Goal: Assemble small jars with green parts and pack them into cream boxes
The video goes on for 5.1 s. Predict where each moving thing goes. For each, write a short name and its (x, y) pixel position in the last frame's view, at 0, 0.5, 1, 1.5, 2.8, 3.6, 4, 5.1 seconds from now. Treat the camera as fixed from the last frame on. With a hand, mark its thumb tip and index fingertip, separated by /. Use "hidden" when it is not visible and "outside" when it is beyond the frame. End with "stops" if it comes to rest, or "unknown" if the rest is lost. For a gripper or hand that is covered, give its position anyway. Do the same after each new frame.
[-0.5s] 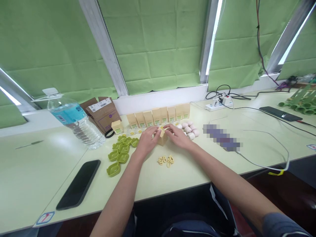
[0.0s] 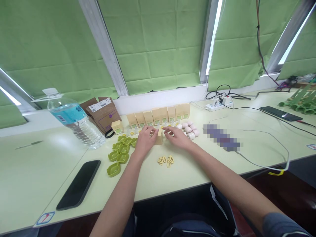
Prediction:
small cream box: (159, 136) (159, 137) (160, 140) (137, 124) (125, 124) stops
green plastic jar base: (134, 142) (134, 142) (134, 142) (134, 142) (134, 142) (134, 142) (134, 142) (157, 133)
left hand: (158, 130)/(157, 133) (163, 135)/(159, 133) (160, 132)/(159, 132) (137, 116)/(134, 117) (130, 124)/(128, 115) (133, 117)/(131, 115) (133, 121)/(132, 119) (160, 137)/(162, 124)
right hand: (166, 134)/(161, 130) (167, 134)/(162, 131) (166, 134)/(162, 132) (167, 135)/(163, 136) (167, 136)/(162, 137) (166, 137)/(162, 138) (160, 156)/(159, 154) (162, 146)/(162, 148)

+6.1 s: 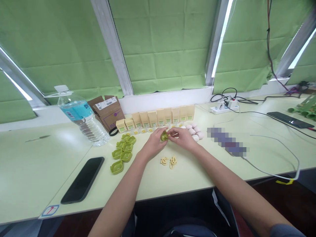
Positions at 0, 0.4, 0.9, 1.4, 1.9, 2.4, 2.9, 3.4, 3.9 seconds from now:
right hand: (169, 137)/(167, 136) (169, 137)/(167, 135) (170, 137)/(168, 136) (171, 137)/(168, 138) (169, 137)/(167, 135) (170, 134)/(171, 130) (168, 137)/(166, 131) (168, 136)/(166, 131) (169, 135)/(169, 135)

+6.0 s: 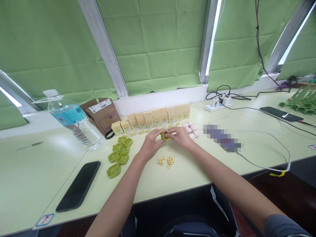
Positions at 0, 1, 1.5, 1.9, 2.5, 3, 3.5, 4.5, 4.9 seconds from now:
right hand: (165, 135)/(164, 137) (166, 135)/(165, 132) (167, 134)/(164, 132) (167, 134)/(164, 132) (167, 133)/(165, 133) (167, 135)/(165, 132) (180, 127)/(177, 124) (176, 132)/(175, 126) (175, 131)/(174, 127)

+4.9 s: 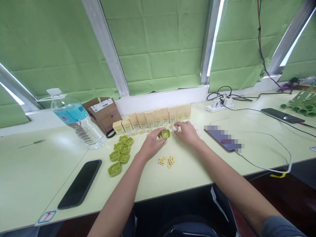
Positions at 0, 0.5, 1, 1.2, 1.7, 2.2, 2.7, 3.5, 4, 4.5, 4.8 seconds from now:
white egg-shaped insert: (175, 129) (166, 129) (166, 130) (166, 132) (166, 132) (165, 133) (166, 133) (166, 133) (165, 133) (165, 132) (167, 130)
left hand: (164, 139)/(166, 129) (162, 136)/(163, 128) (162, 136)/(163, 128) (162, 138)/(163, 129) (164, 135)/(164, 129) (164, 132)/(164, 129) (164, 131)/(163, 130) (163, 131)/(163, 130) (162, 132)/(163, 130) (162, 131)/(163, 129) (162, 139)/(165, 127)
right hand: (176, 131)/(174, 127) (167, 132)/(169, 126) (166, 133)/(167, 128) (166, 135)/(167, 131) (165, 134)/(166, 131) (165, 135)/(164, 131) (164, 136)/(161, 129) (164, 136)/(161, 131) (164, 135)/(162, 129) (165, 135)/(161, 129) (166, 132)/(164, 127)

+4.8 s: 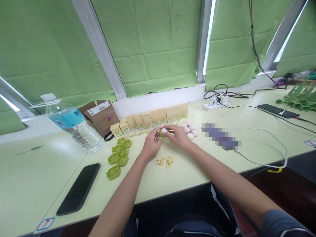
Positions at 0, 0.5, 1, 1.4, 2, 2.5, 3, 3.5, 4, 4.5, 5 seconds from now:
green plastic jar base: (161, 134) (158, 136) (156, 136) (155, 135) (155, 135) (155, 135) (156, 134) (154, 133) (156, 134) (158, 136) (160, 137)
white egg-shaped insert: (164, 131) (161, 134) (159, 133) (158, 132) (158, 132) (158, 132) (158, 131) (157, 130) (159, 133) (162, 134) (162, 134)
clear jar cover with yellow top: hidden hidden hidden hidden hidden (174, 124) (167, 128) (165, 128) (165, 133) (166, 133) (163, 131)
right hand: (163, 133)/(161, 128) (164, 132)/(163, 129) (173, 128)/(171, 125) (177, 128)/(174, 123) (177, 128)/(176, 129) (176, 124)/(173, 124) (167, 129)/(166, 130) (168, 134)/(163, 124) (167, 139)/(159, 126) (165, 137)/(160, 125) (165, 136)/(160, 127)

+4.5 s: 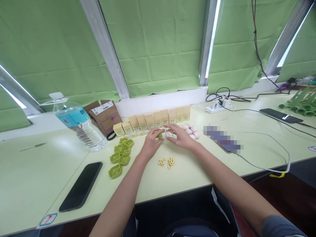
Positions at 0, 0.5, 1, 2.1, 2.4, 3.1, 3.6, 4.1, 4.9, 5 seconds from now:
green plastic jar base: (160, 136) (162, 138) (164, 139) (165, 134) (165, 131) (166, 137) stops
right hand: (168, 138)/(163, 126) (167, 137)/(162, 127) (167, 136)/(163, 128) (166, 135)/(164, 130) (165, 137)/(165, 128) (164, 142)/(167, 135) (165, 139)/(165, 128) (163, 144)/(164, 136) (166, 139)/(166, 135) (167, 136)/(166, 134)

